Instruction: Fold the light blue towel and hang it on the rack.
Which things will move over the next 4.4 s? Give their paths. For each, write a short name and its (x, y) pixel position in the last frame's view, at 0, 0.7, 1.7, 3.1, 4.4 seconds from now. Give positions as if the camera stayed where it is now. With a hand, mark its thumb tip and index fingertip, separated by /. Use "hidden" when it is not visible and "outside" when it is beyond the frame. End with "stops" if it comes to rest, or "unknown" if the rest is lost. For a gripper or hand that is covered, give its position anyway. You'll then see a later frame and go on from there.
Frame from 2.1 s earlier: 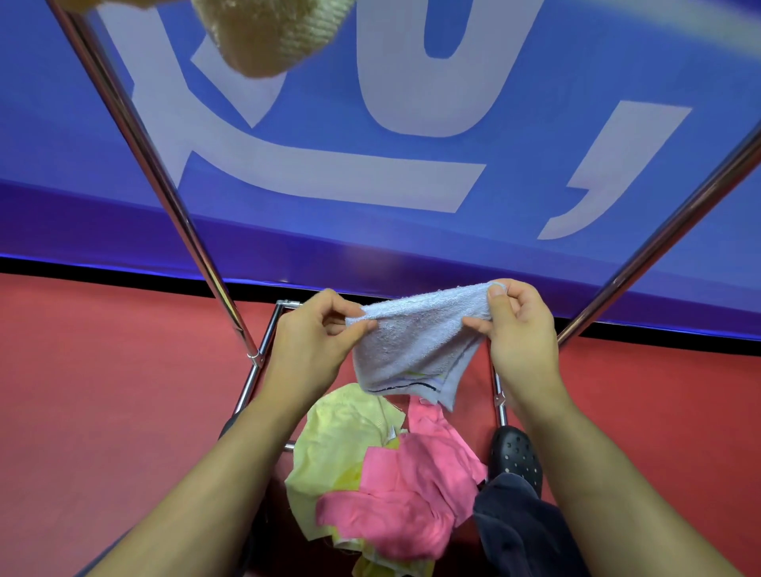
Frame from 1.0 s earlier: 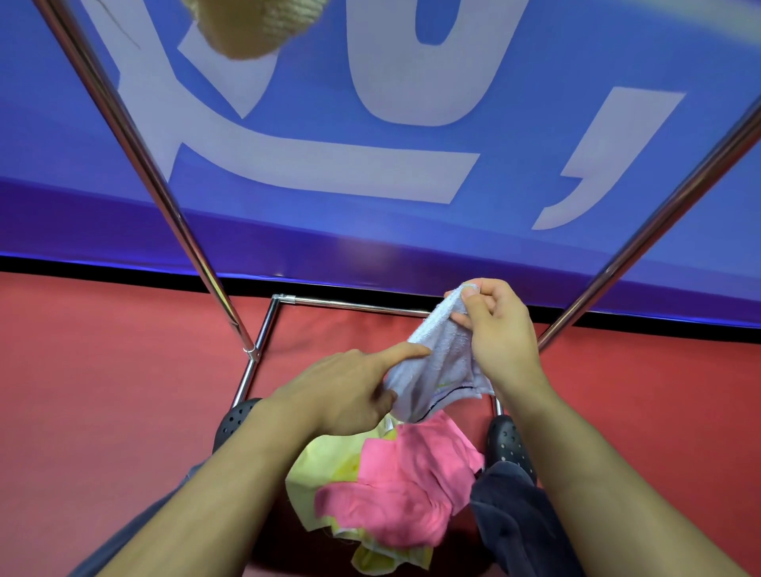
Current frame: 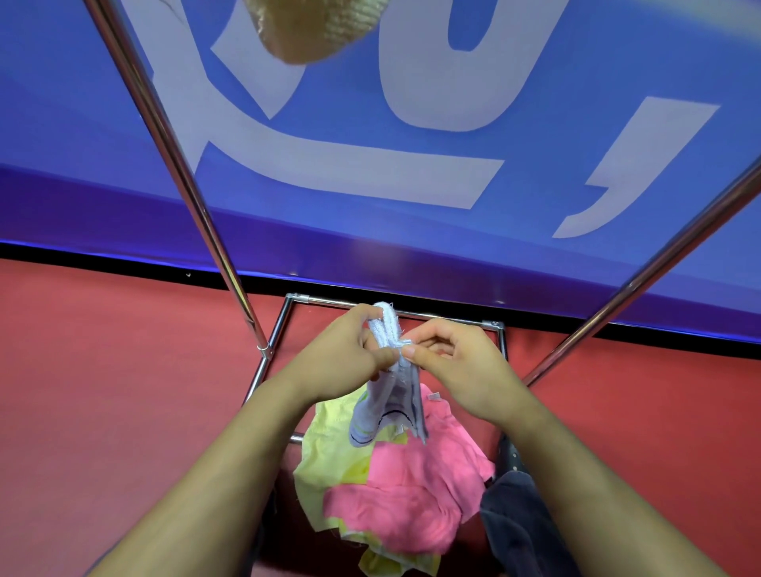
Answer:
light blue striped towel: (391, 383) (393, 383) (407, 361) (395, 380) (420, 340)
left hand: (395, 351)/(386, 317) (381, 344)/(390, 314) (407, 323)/(400, 286) (431, 314)/(421, 319) (446, 256)/(438, 267)
right hand: (403, 347)/(402, 344) (392, 366)/(403, 345) (438, 307)/(439, 296) (386, 365)/(389, 345) (390, 402)/(396, 384)

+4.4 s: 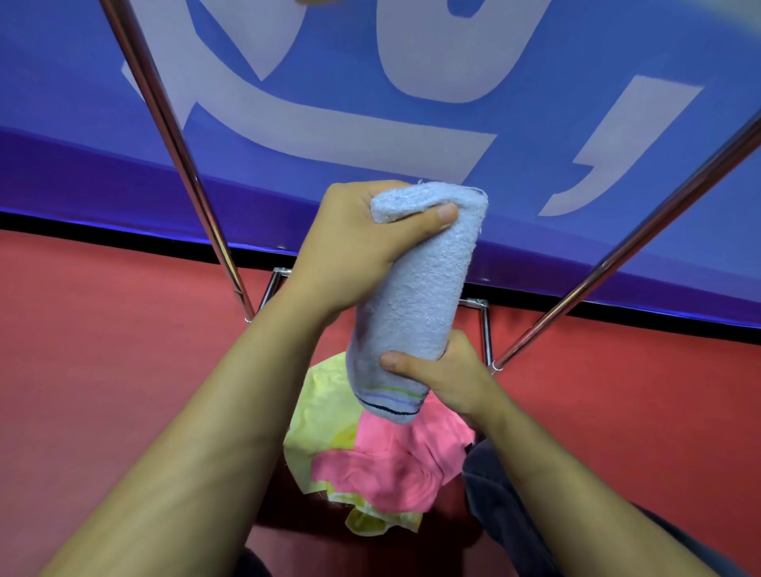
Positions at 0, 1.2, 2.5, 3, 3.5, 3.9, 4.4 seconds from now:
light blue striped towel: (414, 300) (438, 349) (434, 342) (419, 364) (462, 338) (446, 353) (417, 293)
left hand: (443, 215)/(435, 227) (398, 245)/(446, 293) (434, 297)/(438, 287) (437, 321)/(443, 311) (452, 384)/(458, 356) (454, 342)/(454, 328) (430, 340)/(434, 304)
right hand: (383, 361)/(388, 345) (449, 299)/(441, 237) (441, 282)/(445, 233) (433, 311)/(432, 308) (481, 269)/(480, 265) (464, 279)/(463, 265) (418, 297)/(410, 299)

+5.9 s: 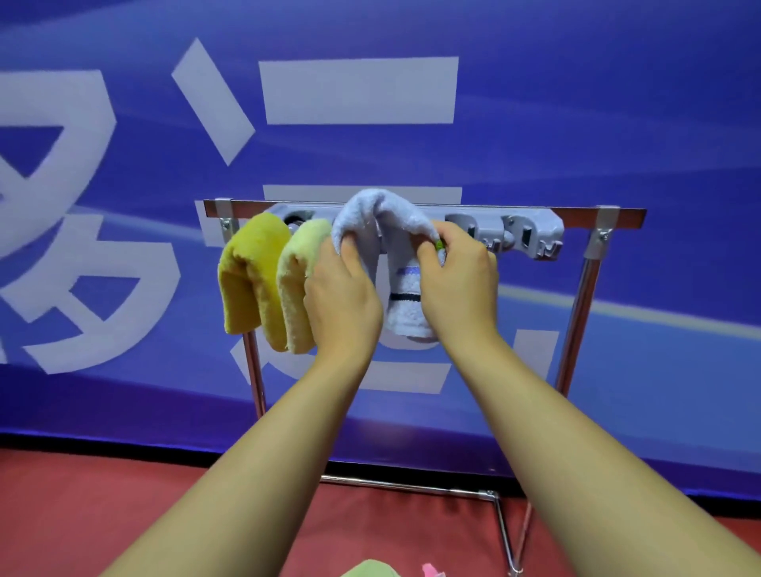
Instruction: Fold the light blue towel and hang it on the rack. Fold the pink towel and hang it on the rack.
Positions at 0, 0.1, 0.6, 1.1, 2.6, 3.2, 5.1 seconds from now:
light blue striped towel: (388, 238) (382, 238) (359, 223) (373, 281) hidden hidden (377, 302)
pink towel: (433, 571) (433, 571) (433, 571) hidden outside outside outside
left hand: (339, 235)/(353, 244) (328, 236)/(341, 243) (305, 211)/(326, 225) (337, 268)/(351, 265) outside outside outside
right hand: (428, 239)/(416, 229) (423, 239)/(409, 228) (418, 224)/(400, 217) (412, 275)/(397, 264) outside outside/(408, 571) outside/(446, 494)

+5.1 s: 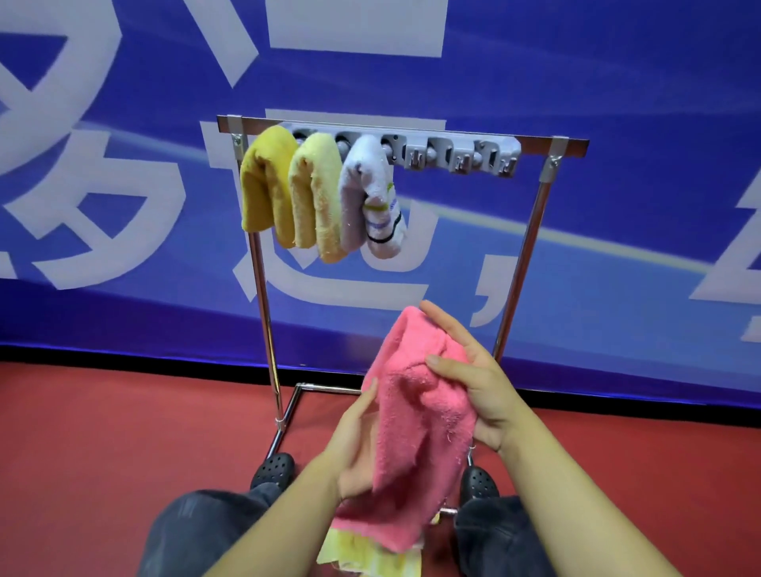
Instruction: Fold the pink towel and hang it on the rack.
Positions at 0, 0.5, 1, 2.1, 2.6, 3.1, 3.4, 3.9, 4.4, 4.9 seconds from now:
pink towel: (410, 428) (432, 458) (440, 431) (389, 445) (394, 425) (400, 435) (414, 435) (403, 439) (407, 411) (409, 435)
left hand: (396, 386)/(417, 402) (425, 431)/(431, 430) (332, 360)/(333, 393) (294, 340)/(283, 368) (294, 344)/(306, 346) (303, 375)/(308, 358) (301, 365)/(306, 367) (305, 349)/(302, 353) (310, 364)/(305, 367) (304, 372)/(297, 375)
right hand: (420, 366)/(416, 310) (435, 368)/(434, 307) (493, 364)/(483, 343) (513, 368)/(500, 371) (496, 387)/(495, 393) (502, 417)/(496, 401) (497, 395)/(506, 400) (508, 375)/(507, 378) (499, 404)/(506, 397) (503, 391)/(516, 401)

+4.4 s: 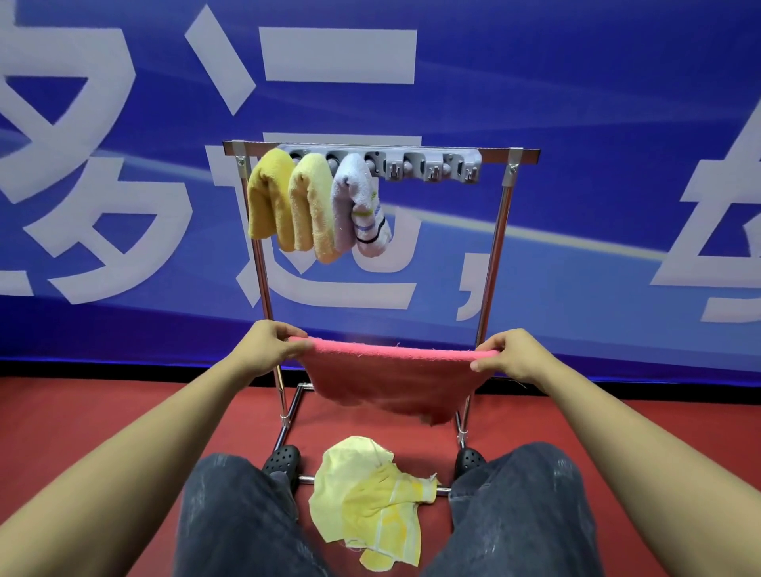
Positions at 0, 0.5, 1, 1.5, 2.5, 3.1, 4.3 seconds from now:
pink towel: (395, 378) (398, 398) (401, 361) (374, 391) (388, 419) (380, 439) (388, 432)
left hand: (313, 343)/(308, 346) (308, 351)/(302, 355) (299, 306)/(299, 322) (305, 347)/(306, 358) (361, 404)/(366, 410) (382, 404)/(385, 410) (387, 419)/(380, 414)
right hand: (471, 369)/(477, 363) (474, 359)/(484, 366) (480, 324)/(486, 339) (471, 363)/(467, 367) (414, 399)/(419, 415) (388, 401)/(384, 402) (400, 396)/(394, 396)

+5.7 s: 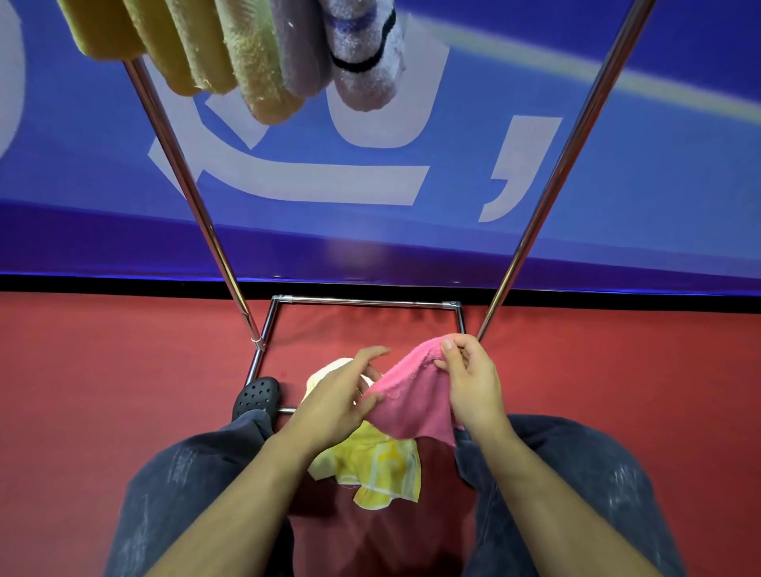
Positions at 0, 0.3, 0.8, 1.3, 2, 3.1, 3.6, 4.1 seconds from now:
pink towel: (416, 395) (416, 396) (405, 393) (383, 422) (377, 419) (388, 406) (382, 404) (382, 397)
left hand: (377, 398)/(390, 355) (371, 408)/(408, 388) (374, 386)/(386, 366) (367, 391)/(371, 363) (370, 387)/(371, 358) (383, 364)/(366, 361) (394, 366)/(396, 358) (395, 351)/(398, 347)
right hand: (448, 342)/(437, 344) (445, 343)/(437, 346) (432, 350)/(426, 352) (398, 380)/(393, 380) (380, 387)/(377, 386) (408, 358)/(409, 354) (399, 357)/(398, 347) (391, 370)/(397, 324)

